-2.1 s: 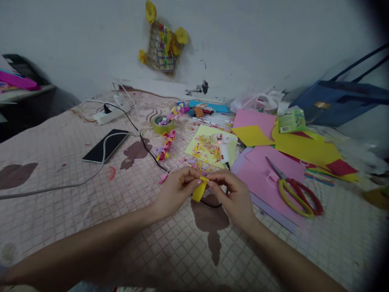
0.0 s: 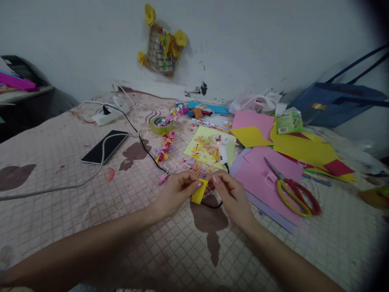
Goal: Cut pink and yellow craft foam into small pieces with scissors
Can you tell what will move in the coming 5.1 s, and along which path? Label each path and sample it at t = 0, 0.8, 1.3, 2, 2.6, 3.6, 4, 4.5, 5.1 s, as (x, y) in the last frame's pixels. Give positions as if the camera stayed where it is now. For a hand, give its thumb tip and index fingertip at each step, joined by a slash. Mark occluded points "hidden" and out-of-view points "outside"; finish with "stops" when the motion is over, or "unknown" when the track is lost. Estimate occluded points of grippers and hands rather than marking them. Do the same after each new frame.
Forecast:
yellow foam strip: (199, 191) (199, 193) (199, 192) (198, 192) (198, 195) (190, 194) (190, 196) (189, 199) (192, 202)
right hand: (213, 177)/(209, 185) (209, 182)/(208, 185) (212, 181)/(208, 185) (208, 182)/(207, 186) (208, 183)/(208, 188) (214, 176)/(206, 184) (205, 182)/(207, 188) (206, 184)/(205, 186) (206, 187)/(198, 185)

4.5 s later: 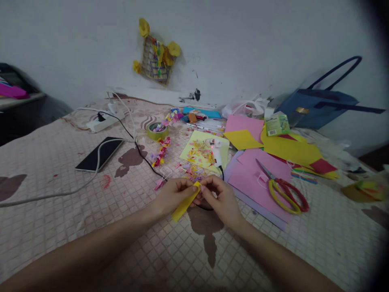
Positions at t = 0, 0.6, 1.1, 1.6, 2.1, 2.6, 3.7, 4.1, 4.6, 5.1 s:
left hand: (201, 188)/(199, 193) (200, 187)/(200, 192) (200, 186)/(202, 188) (198, 187)/(202, 188) (198, 187)/(202, 191) (198, 188)/(199, 197) (202, 192)/(198, 200) (201, 189)/(197, 196) (197, 184)/(197, 189) (195, 180)/(196, 187)
right hand: (201, 187)/(200, 189) (201, 190)/(194, 189) (202, 188)/(195, 186) (202, 186)/(198, 182) (203, 187)/(200, 187) (201, 185)/(201, 189) (200, 185)/(202, 193) (200, 184)/(204, 194) (203, 189)/(194, 185) (205, 187)/(197, 186)

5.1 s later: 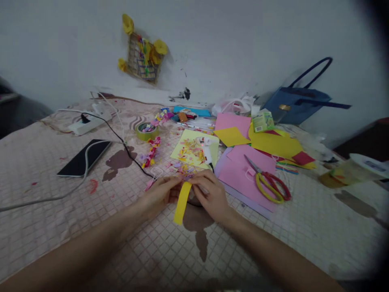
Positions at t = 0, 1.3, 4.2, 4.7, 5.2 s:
yellow foam strip: (182, 202) (194, 167) (185, 171) stops
plastic drink cup with white lid: (349, 173) (349, 173) (227, 254) (230, 258) hidden
left hand: (185, 178)/(187, 185) (190, 185)/(190, 191) (187, 181)/(186, 188) stops
right hand: (195, 184)/(187, 185) (189, 182)/(193, 185) (212, 258)/(196, 230) (213, 262)/(207, 235) unknown

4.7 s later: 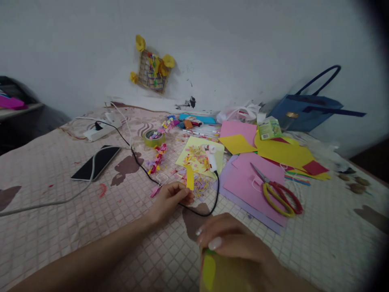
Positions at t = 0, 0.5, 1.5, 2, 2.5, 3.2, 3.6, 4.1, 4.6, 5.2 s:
yellow foam strip: (190, 178) (190, 176) (190, 175) (190, 174) (189, 175) (197, 174) (195, 175) (189, 208) (194, 216) (193, 213)
plastic drink cup with white lid: (234, 272) hidden hidden hidden (330, 189) stops

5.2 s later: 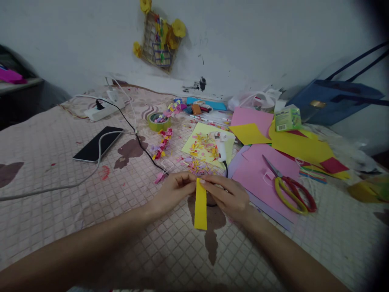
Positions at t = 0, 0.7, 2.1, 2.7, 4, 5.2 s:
yellow foam strip: (201, 204) (200, 192) (200, 197) (197, 204) (197, 201) (197, 196)
right hand: (211, 190)/(200, 185) (215, 180)/(207, 174) (205, 183)/(207, 190) (205, 183)/(208, 191) (207, 187)/(206, 190) (208, 187)/(204, 184)

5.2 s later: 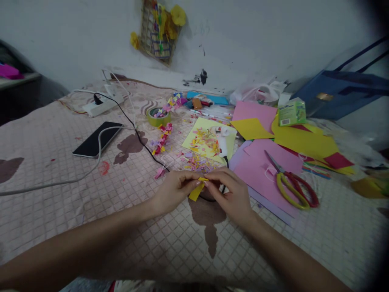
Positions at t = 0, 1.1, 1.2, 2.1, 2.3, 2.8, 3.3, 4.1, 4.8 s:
yellow foam strip: (197, 191) (197, 189) (199, 193) (201, 196) (201, 195) (204, 195) (209, 199) (204, 197) (205, 198)
left hand: (204, 183)/(209, 185) (205, 181)/(201, 181) (205, 182)/(201, 183) (205, 182)/(204, 187) (205, 182)/(204, 188) (206, 185)/(207, 186) (206, 189)/(205, 187) (206, 182)/(204, 184) (204, 182)/(203, 184)
right hand: (208, 182)/(204, 179) (208, 180)/(206, 182) (210, 179)/(206, 178) (208, 178)/(210, 183) (208, 178)/(210, 183) (208, 177)/(211, 183) (207, 179)/(209, 183) (207, 183)/(206, 178) (208, 181)/(206, 180)

